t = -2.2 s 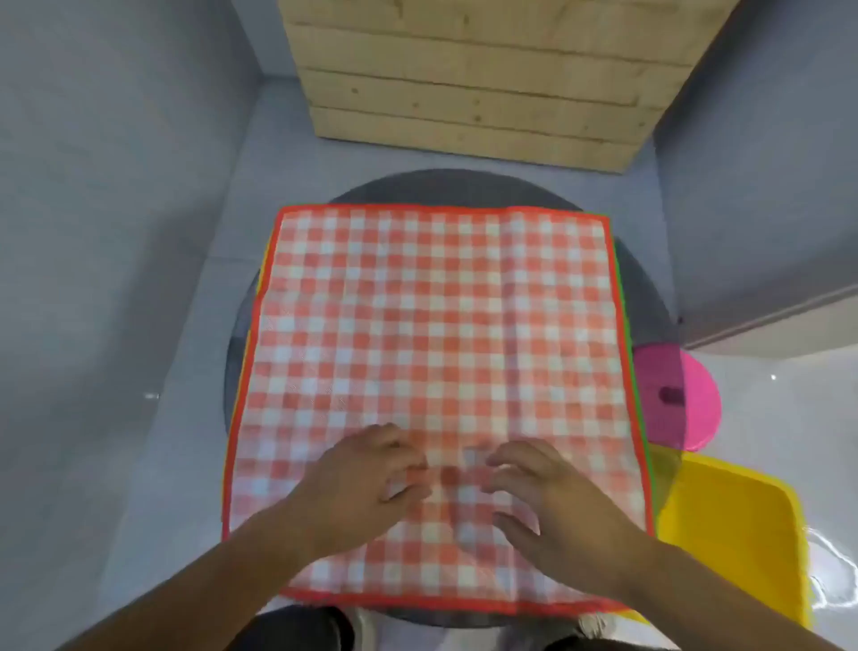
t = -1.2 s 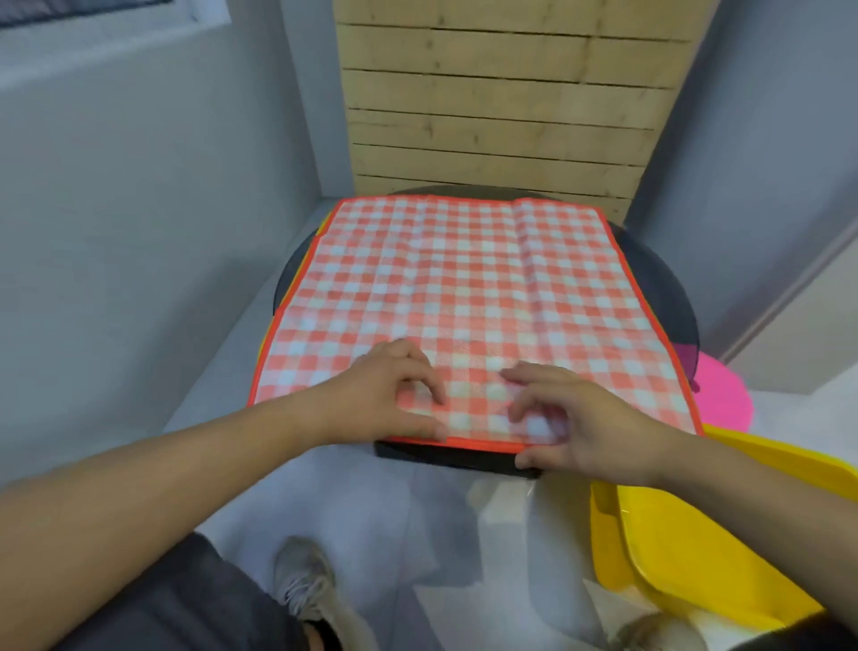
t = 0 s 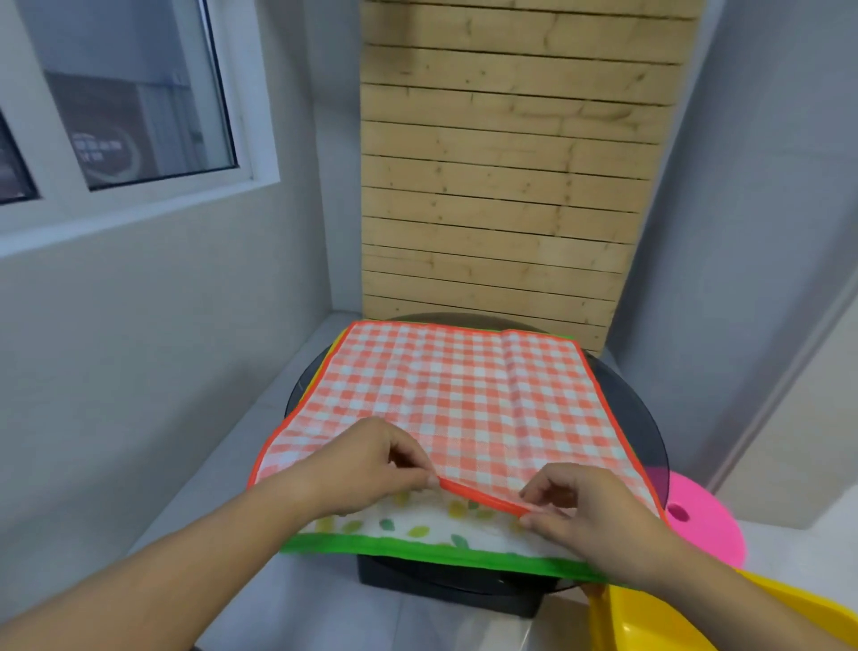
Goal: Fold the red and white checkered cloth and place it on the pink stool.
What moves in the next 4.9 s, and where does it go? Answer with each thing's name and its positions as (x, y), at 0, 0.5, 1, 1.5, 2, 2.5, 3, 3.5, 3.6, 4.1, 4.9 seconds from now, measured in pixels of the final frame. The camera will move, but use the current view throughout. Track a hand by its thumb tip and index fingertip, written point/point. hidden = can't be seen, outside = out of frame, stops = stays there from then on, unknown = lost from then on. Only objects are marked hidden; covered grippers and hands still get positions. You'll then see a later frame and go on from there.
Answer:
red and white checkered cloth: (460, 403) (472, 397) (466, 405) (465, 403) (463, 388) (463, 421) (456, 429) (454, 442) (457, 441) (469, 417) (477, 458)
left hand: (438, 477)/(440, 483) (435, 348)/(428, 342) (431, 358)/(429, 368) (434, 361)/(429, 364) (449, 442)/(450, 436) (454, 484)/(447, 488) (456, 456)/(452, 415) (455, 452)/(452, 409) (455, 452)/(454, 409) (455, 450)/(448, 417) (452, 508)/(466, 446)
right hand: (519, 522)/(528, 513) (535, 352)/(541, 356) (517, 366)/(517, 380) (510, 374)/(518, 372) (497, 450)/(501, 443) (514, 493)/(514, 493) (513, 405)/(511, 392) (495, 359)/(505, 350) (497, 351)/(503, 345) (521, 312)/(522, 316) (528, 519)/(537, 517)

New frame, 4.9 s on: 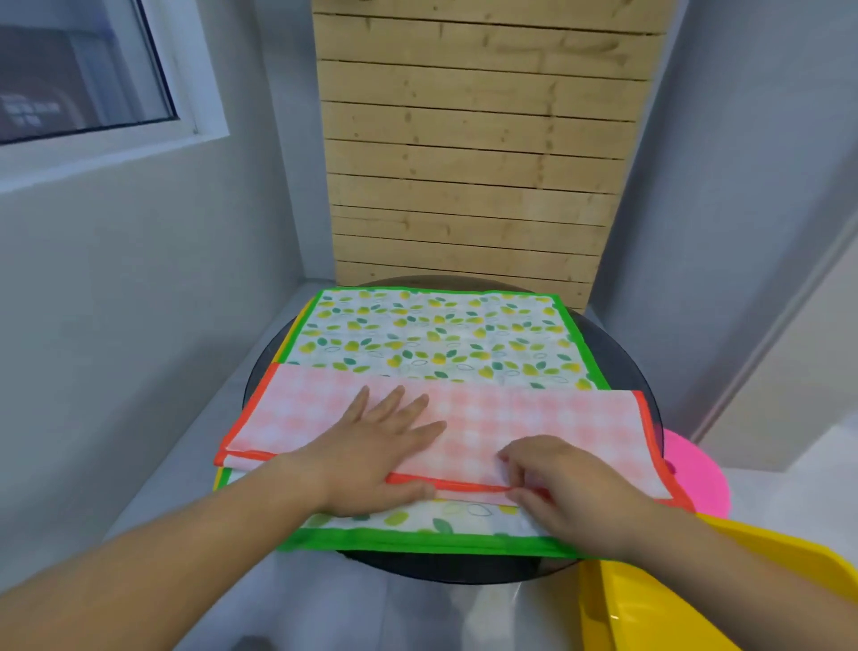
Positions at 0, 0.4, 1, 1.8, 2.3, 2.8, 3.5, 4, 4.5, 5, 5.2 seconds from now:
red and white checkered cloth: (459, 432) (456, 438) (448, 442) (445, 446) (457, 445) (429, 433) (457, 417) (454, 426) (451, 409) (465, 366) (463, 367)
left hand: (432, 489)/(446, 420) (433, 497)/(441, 428) (431, 435)/(444, 383) (421, 408)/(424, 371) (413, 393)/(414, 381) (397, 383)/(383, 382) (423, 467)/(430, 454) (424, 614)/(415, 542) (432, 519)/(426, 510) (434, 323)/(425, 324) (432, 325)/(401, 322)
right hand: (516, 496)/(525, 493) (514, 507)/(518, 496) (453, 428)/(456, 383) (454, 430)/(455, 384) (550, 411)/(561, 383) (502, 396)/(497, 364) (488, 502)/(485, 470) (494, 619)/(504, 557) (495, 513)/(503, 512) (503, 376)/(499, 354) (497, 380)/(497, 367)

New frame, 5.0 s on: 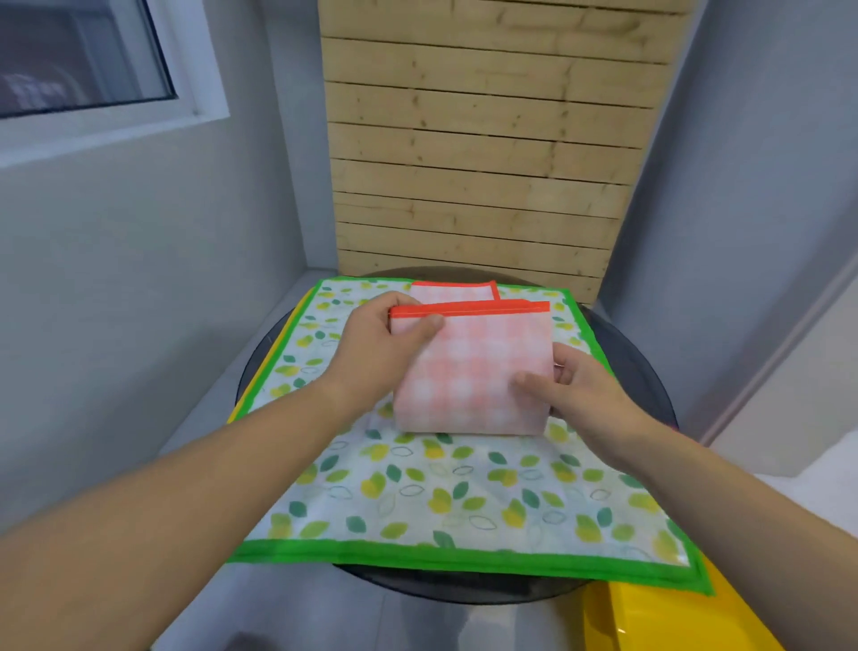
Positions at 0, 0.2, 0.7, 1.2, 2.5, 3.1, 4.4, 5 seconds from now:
red and white checkered cloth: (472, 365) (469, 364) (463, 363) (463, 370) (473, 398) (475, 396) (462, 364) (461, 380)
left hand: (440, 318)/(430, 318) (437, 319)/(404, 315) (403, 390)/(409, 383) (445, 416)/(416, 382) (442, 483)/(428, 410) (435, 492)/(438, 464) (418, 386)/(416, 357) (406, 385)/(405, 370)
right hand: (513, 376)/(509, 352) (506, 379)/(505, 365) (512, 390)/(512, 358) (494, 419)/(509, 391) (536, 491)/(524, 431) (511, 509)/(515, 480) (503, 394)/(513, 359) (491, 410)/(501, 375)

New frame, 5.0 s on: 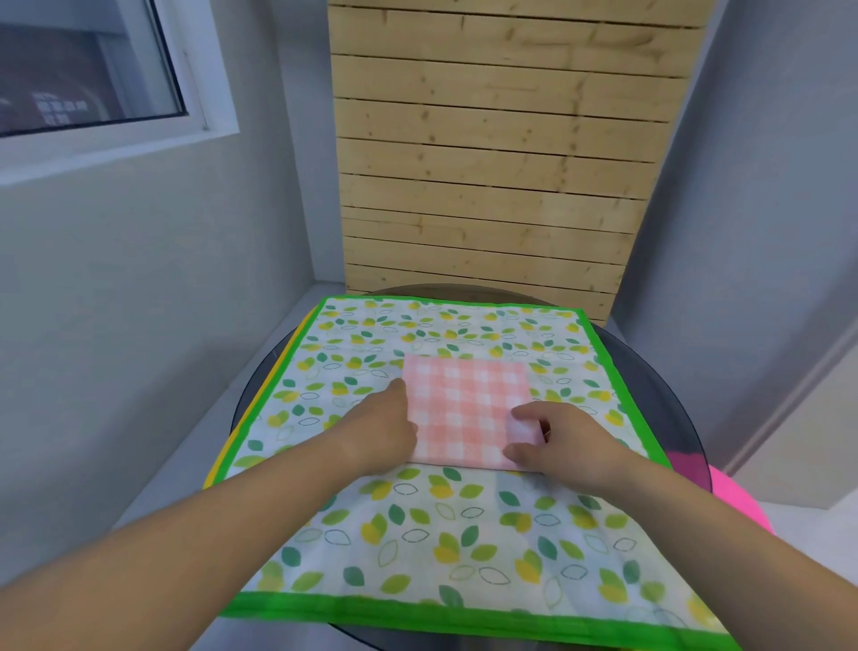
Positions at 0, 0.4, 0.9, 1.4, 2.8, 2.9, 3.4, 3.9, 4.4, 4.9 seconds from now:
red and white checkered cloth: (469, 411) (468, 412) (470, 413) (473, 414) outside outside (740, 505) (708, 497) (734, 516) (734, 516)
left hand: (410, 416)/(409, 398) (445, 437)/(425, 407) (450, 446)/(435, 398) (420, 402)/(408, 371) outside/(830, 441) outside/(825, 456) (734, 520)/(677, 468) (714, 514)/(667, 469) (816, 520)/(760, 487) (694, 469)/(653, 406)
right hand: (502, 446)/(512, 405) (488, 445)/(509, 412) (511, 452)/(506, 407) (542, 396)/(538, 376) outside outside (770, 519)/(779, 492) (728, 511)/(735, 488) (816, 504)/(816, 488) (768, 480)/(751, 451)

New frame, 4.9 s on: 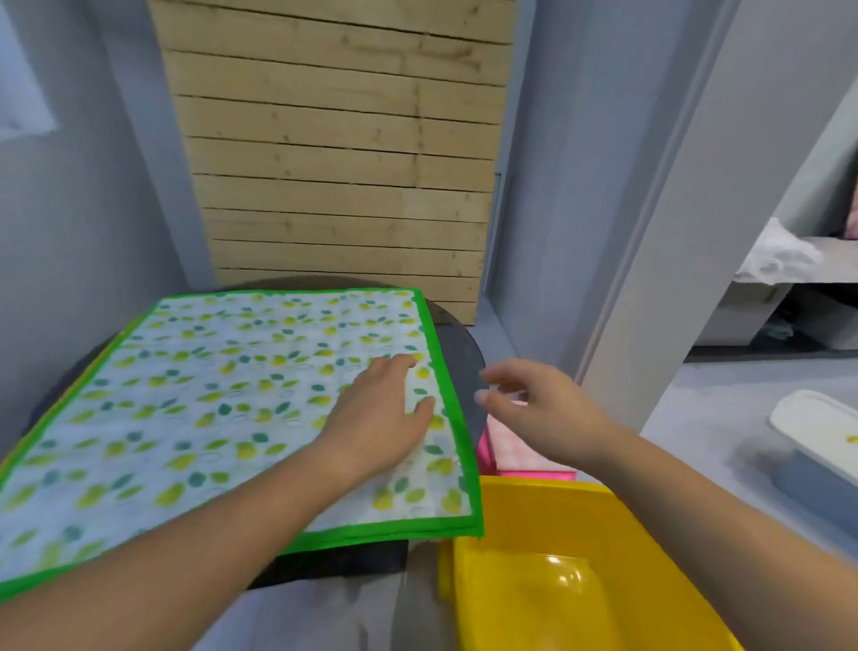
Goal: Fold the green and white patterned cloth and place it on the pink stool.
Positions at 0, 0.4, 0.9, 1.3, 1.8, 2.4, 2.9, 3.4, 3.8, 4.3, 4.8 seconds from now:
green-edged leaf and lemon patterned cloth: (255, 396) (255, 396) (255, 396) (303, 407) (301, 389) (320, 368) (329, 381) (329, 382) (310, 368) (309, 388) (322, 414)
left hand: (434, 394)/(415, 352) (200, 539)/(212, 494) (181, 588)/(201, 525) (187, 579)/(201, 533) (182, 501)/(172, 503) (214, 298)/(210, 300) (246, 330)/(246, 336) (244, 335)/(250, 332) (248, 413)/(248, 405) (236, 440)/(227, 444) (244, 423)/(249, 380)
right hand: (475, 391)/(477, 375) (261, 539)/(275, 497) (247, 570)/(262, 532) (243, 566)/(257, 530) (239, 498)/(257, 484) (345, 312)/(357, 318) (352, 329)/(358, 340) (349, 331)/(361, 334) (278, 416)/(287, 412) (283, 445)/(292, 449) (320, 318)/(330, 310)

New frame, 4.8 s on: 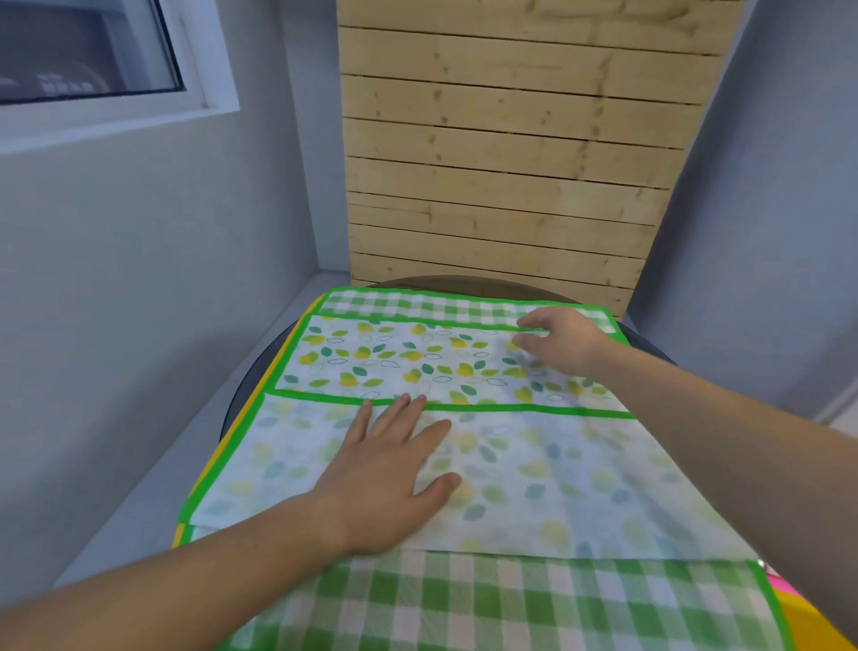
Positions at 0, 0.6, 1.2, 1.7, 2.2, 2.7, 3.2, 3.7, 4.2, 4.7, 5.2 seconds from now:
green-edged leaf and lemon patterned cloth: (463, 430) (466, 424) (504, 473) (487, 481) (478, 481) (442, 486) (483, 476) (488, 495) (493, 506) (502, 426) (488, 403)
left hand: (455, 471)/(449, 410) (453, 470)/(448, 406) (498, 513)/(499, 422) (473, 559)/(480, 467) (434, 467)/(422, 409) (349, 438)/(340, 426) (454, 529)/(420, 437) outside/(481, 641) outside (439, 507)/(459, 464) (432, 418)/(439, 414)
right hand: (514, 338)/(518, 327) (528, 294)/(531, 305) (572, 512)/(580, 516) (568, 568)/(575, 576) (532, 591)/(494, 519) (552, 507)/(531, 503) (563, 507)/(574, 501) outside outside (569, 399)/(584, 420) (542, 447)/(559, 395)

